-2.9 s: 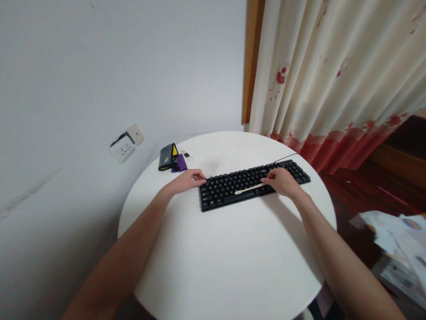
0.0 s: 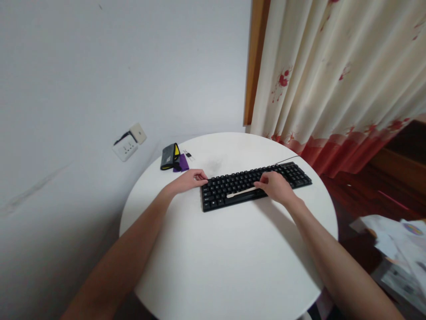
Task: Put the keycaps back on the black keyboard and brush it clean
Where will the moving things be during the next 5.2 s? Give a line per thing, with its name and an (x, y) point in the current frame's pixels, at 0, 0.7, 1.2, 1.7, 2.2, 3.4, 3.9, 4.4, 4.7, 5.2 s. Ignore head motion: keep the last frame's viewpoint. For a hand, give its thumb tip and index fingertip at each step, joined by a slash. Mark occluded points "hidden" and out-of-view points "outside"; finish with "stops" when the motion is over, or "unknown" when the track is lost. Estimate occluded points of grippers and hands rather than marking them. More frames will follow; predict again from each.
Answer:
white toothbrush: (246, 190) (259, 187) (270, 184) (269, 185) (270, 184) (260, 180) (254, 183) (249, 183) (260, 180) (296, 176)
right hand: (256, 183)/(261, 187) (268, 179)/(272, 182) (279, 177)/(281, 179) (277, 177)/(279, 180) (279, 175)/(282, 177) (266, 166)/(266, 173) (261, 168)/(261, 177) (257, 170)/(256, 177) (267, 166)/(268, 175) (305, 163)/(308, 172)

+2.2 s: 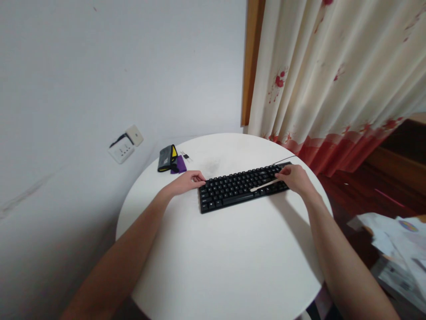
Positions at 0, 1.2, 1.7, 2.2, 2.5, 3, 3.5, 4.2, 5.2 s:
white toothbrush: (268, 184) (258, 181) (251, 183) (247, 184) (258, 181) (294, 176) (303, 175) (314, 174) (214, 212)
right hand: (276, 175)/(280, 177) (264, 167)/(264, 173) (258, 169)/(259, 177) (254, 171)/(254, 178) (264, 167)/(266, 175) (302, 163)/(306, 171) unknown

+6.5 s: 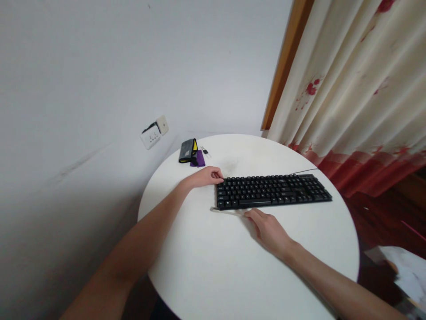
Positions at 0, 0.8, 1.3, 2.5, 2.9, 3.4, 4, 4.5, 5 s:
white toothbrush: (234, 212) (240, 211) (245, 210) (244, 213) (240, 211) (237, 215) (242, 206) stops
right hand: (255, 221)/(245, 219) (261, 218)/(252, 218) (263, 214)/(258, 216) (258, 214)/(257, 218) (253, 213)/(252, 218) (253, 214)/(252, 220) (255, 209)/(253, 215) (253, 211)/(251, 216) (255, 210)/(253, 214)

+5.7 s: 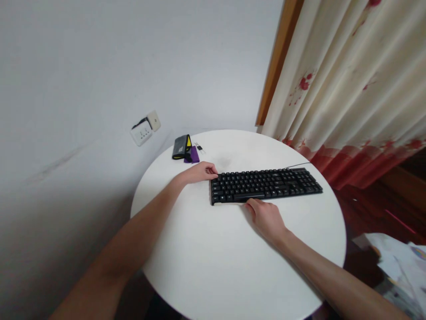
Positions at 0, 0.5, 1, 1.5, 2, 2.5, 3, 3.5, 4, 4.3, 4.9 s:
white toothbrush: (236, 204) (262, 202) (267, 204) (254, 203) (257, 201) (265, 201) (300, 194) (308, 191) (340, 186) (333, 172) (319, 171)
right hand: (248, 205)/(249, 209) (276, 204)/(273, 207) (279, 204)/(280, 213) (269, 207)/(267, 209) (271, 203)/(267, 206) (279, 203)/(275, 206) (315, 198)/(309, 198) (322, 194)/(317, 195) (350, 192)/(346, 194) (338, 180)/(332, 185) (325, 178)/(321, 182)

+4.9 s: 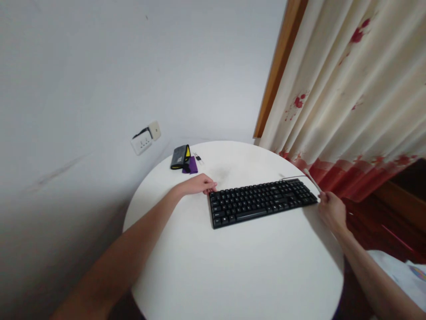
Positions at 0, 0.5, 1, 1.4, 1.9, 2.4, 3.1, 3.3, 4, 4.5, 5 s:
white toothbrush: (315, 185) (216, 212) (208, 209) (212, 217) (210, 215) (221, 248) (218, 205) (219, 206) (222, 214) (232, 221) (237, 229)
left hand: (218, 186)/(215, 193) (214, 193)/(214, 196) (214, 193)/(215, 195) (214, 194)/(216, 195) (214, 194)/(216, 195) (214, 193)/(216, 195) (210, 193)/(211, 198) (211, 193)/(213, 197) stops
right hand: (321, 192)/(317, 196) (230, 229)/(222, 213) (215, 226)/(211, 211) (218, 243)/(211, 219) (214, 240)/(210, 217) (238, 292)/(224, 256) (220, 211)/(214, 203) (219, 214)/(214, 206) (228, 226)/(219, 211) (244, 237)/(231, 222) (252, 246)/(238, 229)

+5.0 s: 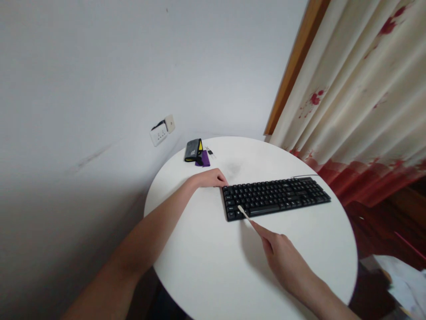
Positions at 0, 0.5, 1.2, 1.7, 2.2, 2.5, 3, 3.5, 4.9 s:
white toothbrush: (250, 221) (246, 222) (242, 232) (241, 202) (234, 207) (246, 216) (260, 223) (236, 195) (259, 224)
right hand: (265, 238)/(251, 221) (258, 243)/(247, 222) (255, 259)/(244, 231) (247, 216)/(240, 202) (243, 222)/(237, 205) (258, 233)/(247, 215) (272, 245)/(259, 223) (243, 205)/(237, 197) (275, 244)/(260, 223)

